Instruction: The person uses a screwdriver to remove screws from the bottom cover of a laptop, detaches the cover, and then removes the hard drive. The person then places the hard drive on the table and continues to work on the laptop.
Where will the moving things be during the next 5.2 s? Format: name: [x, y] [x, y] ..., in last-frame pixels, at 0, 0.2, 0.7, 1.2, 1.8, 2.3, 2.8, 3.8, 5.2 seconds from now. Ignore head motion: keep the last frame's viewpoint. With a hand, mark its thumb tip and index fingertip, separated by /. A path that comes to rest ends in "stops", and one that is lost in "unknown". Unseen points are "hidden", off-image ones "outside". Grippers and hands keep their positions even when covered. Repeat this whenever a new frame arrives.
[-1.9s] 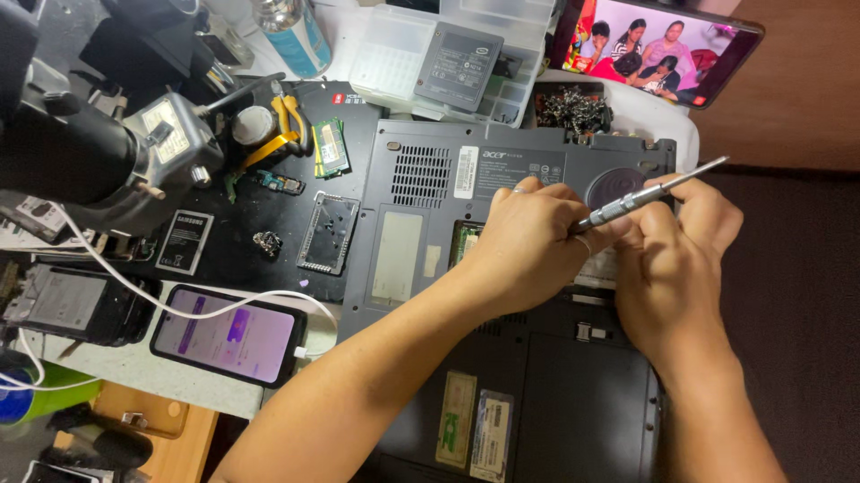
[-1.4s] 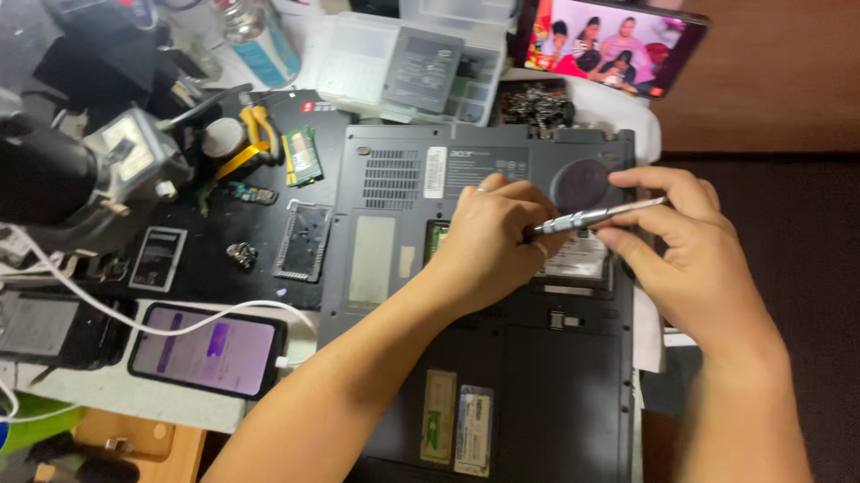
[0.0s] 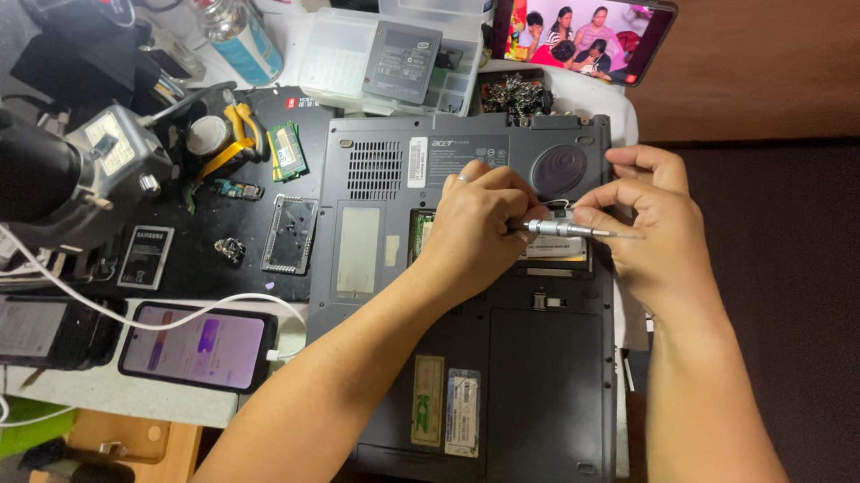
silver precision screwdriver: [563, 229] [567, 229] [572, 212] [552, 229] [569, 205] [521, 178] [524, 196] [570, 287] [566, 282]
wireless card with white label: [556, 246] [556, 246] [559, 242] [554, 236] [553, 231] [598, 198] [582, 189] [585, 229] [575, 212]
left hand: [531, 234]/[526, 229] [531, 232]/[530, 226] [537, 224]/[532, 214] [517, 230]/[515, 221] [532, 215]/[532, 201] [516, 186]/[511, 188] [528, 204]/[515, 189] [547, 233]/[560, 217] [557, 225]/[533, 223]
right hand: [574, 213]/[580, 206] [580, 219]/[586, 206] [580, 227]/[580, 218] [570, 209]/[582, 207] [573, 212]/[578, 213] [621, 187]/[621, 194] [611, 179]/[602, 183] [590, 224]/[594, 214] [618, 51]/[673, 10]

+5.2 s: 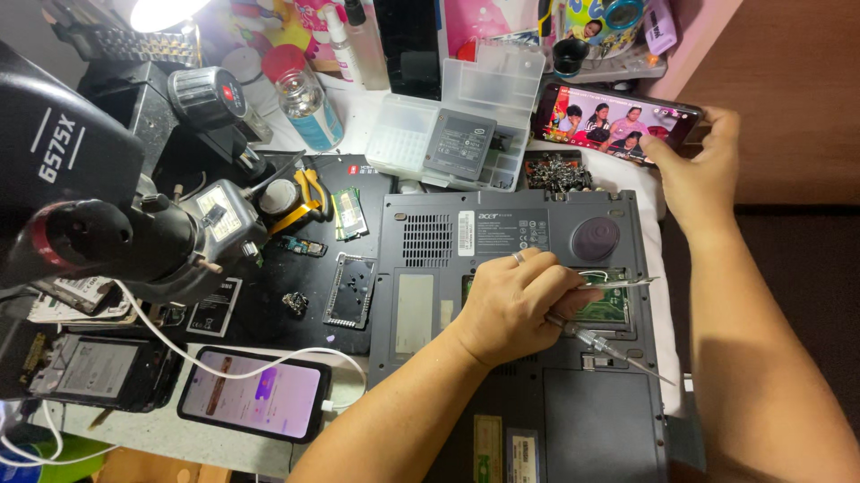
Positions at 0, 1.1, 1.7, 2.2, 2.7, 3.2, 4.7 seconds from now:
silver precision screwdriver: [605, 346] [607, 342] [612, 343] [611, 342] [613, 343] [582, 309] [606, 238]
wireless card with white label: [615, 283] [616, 279] [619, 279] [619, 278] [620, 279] [608, 255] [354, 217]
left hand: [594, 291]/[573, 289] [596, 291]/[575, 289] [598, 289]/[575, 287] [597, 290]/[575, 288] [597, 290]/[573, 288] [568, 265]/[566, 259] [592, 272]/[574, 272]
right hand: [640, 132]/[689, 102] [626, 127]/[678, 103] [629, 131]/[681, 101] [627, 128]/[680, 101] [628, 127]/[682, 99] [781, 209]/[778, 228] [629, 244]/[642, 242]

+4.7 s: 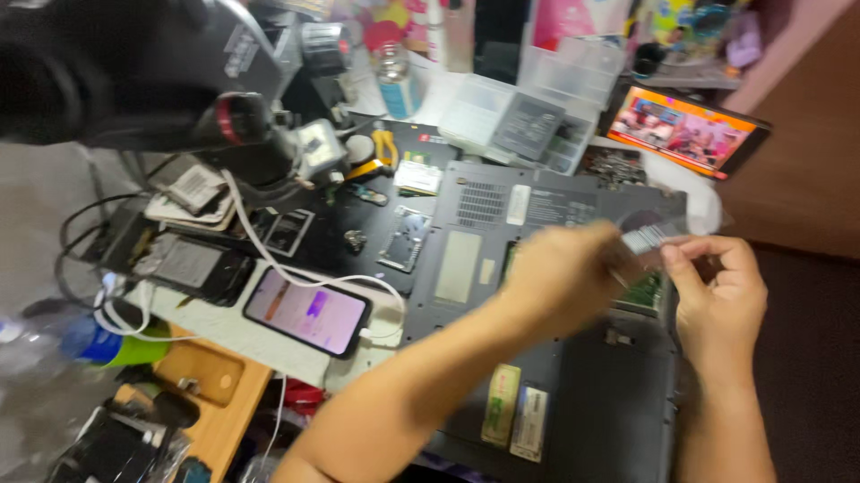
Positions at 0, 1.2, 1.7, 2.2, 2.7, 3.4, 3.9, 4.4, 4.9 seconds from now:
silver precision screwdriver: [650, 237] [684, 422] [686, 420] [689, 418] [689, 417] [692, 416] [697, 396] [595, 191] [534, 150]
left hand: [631, 268]/[613, 265] [648, 387]/[658, 376] [663, 385]/[651, 375] [672, 384]/[649, 372] [667, 385]/[655, 373] [654, 389]/[677, 374] [687, 370]/[645, 354] [592, 210]/[583, 213] [503, 170]/[506, 174]
right hand: [674, 251]/[688, 251] [691, 124]/[743, 125] [693, 133]/[743, 126] [692, 135]/[743, 129] [690, 134]/[744, 128] [691, 133]/[747, 122] outside [729, 267]/[706, 309] [827, 276]/[795, 298]

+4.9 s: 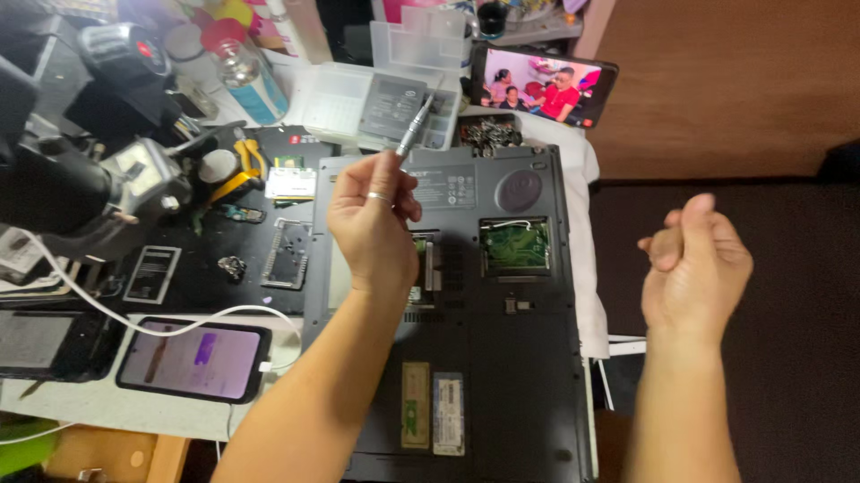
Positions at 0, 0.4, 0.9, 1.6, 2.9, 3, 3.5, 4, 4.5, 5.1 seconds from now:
silver precision screwdriver: [411, 131] [360, 214] [452, 246] [462, 245] hidden hidden hidden hidden hidden hidden
left hand: [385, 159]/[391, 163] [379, 213]/[368, 195] [410, 276]/[446, 246] [424, 271]/[453, 242] [490, 228]/[478, 236] [480, 225]/[472, 234] [480, 225]/[468, 236] [481, 257]/[463, 241] [481, 246]/[469, 247] [493, 221]/[496, 212]
right hand: [701, 199]/[680, 226] [554, 252]/[540, 242] [544, 249]/[532, 226] [546, 253]/[533, 225] [558, 247]/[545, 222] [575, 237]/[559, 218] [608, 220]/[597, 206] [599, 223]/[587, 209] [597, 214]/[584, 203] [588, 226]/[604, 217]

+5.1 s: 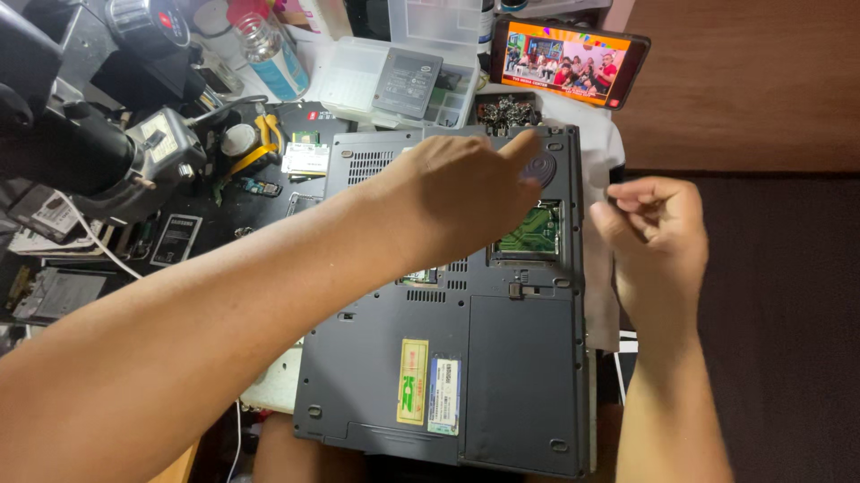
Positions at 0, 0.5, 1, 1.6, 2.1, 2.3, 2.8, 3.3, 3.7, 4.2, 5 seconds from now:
silver precision screwdriver: hidden hidden hidden hidden hidden hidden hidden hidden [500, 225] [497, 198] [534, 228]
left hand: [504, 202]/[509, 194] [517, 208]/[543, 196] [506, 197]/[535, 174] [517, 193]/[523, 175] [509, 196]/[514, 167] [506, 194]/[520, 176] [494, 199]/[521, 165] [506, 208]/[521, 174] [528, 195]/[523, 168] [531, 163]/[529, 131] [569, 199]/[577, 174]
right hand: [606, 212]/[624, 203] [569, 234]/[549, 225] [568, 228]/[551, 216] [549, 228]/[548, 211] [660, 203]/[656, 181] [565, 217]/[569, 206] [520, 231]/[515, 218] [501, 236]/[513, 212] [504, 234]/[518, 209] [652, 174]/[654, 175] [609, 209]/[627, 193]

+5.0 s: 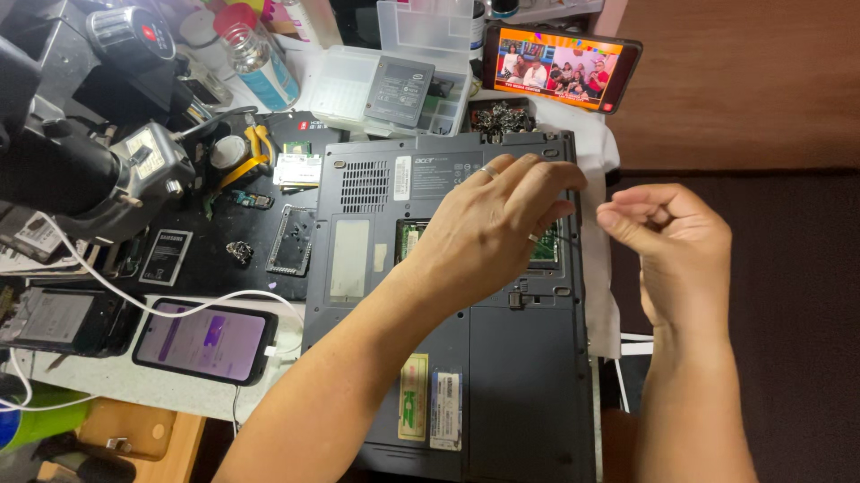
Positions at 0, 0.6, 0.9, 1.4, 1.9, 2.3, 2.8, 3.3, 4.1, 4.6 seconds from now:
left hand: [566, 206]/[573, 181] [576, 227]/[571, 222] [567, 221]/[562, 217] [576, 240]/[551, 240] [546, 219]/[550, 224] [569, 202]/[567, 200] [581, 220]/[592, 221] [603, 224]/[601, 209] [572, 224]/[568, 229] [586, 208]/[579, 213]
right hand: [606, 213]/[622, 197] [577, 222]/[579, 208] [572, 222]/[576, 209] [562, 230]/[564, 215] [573, 223]/[573, 208] [574, 215]/[578, 209] [587, 210]/[582, 215] [593, 218]/[589, 210] [602, 222]/[600, 205] [600, 222]/[602, 207]

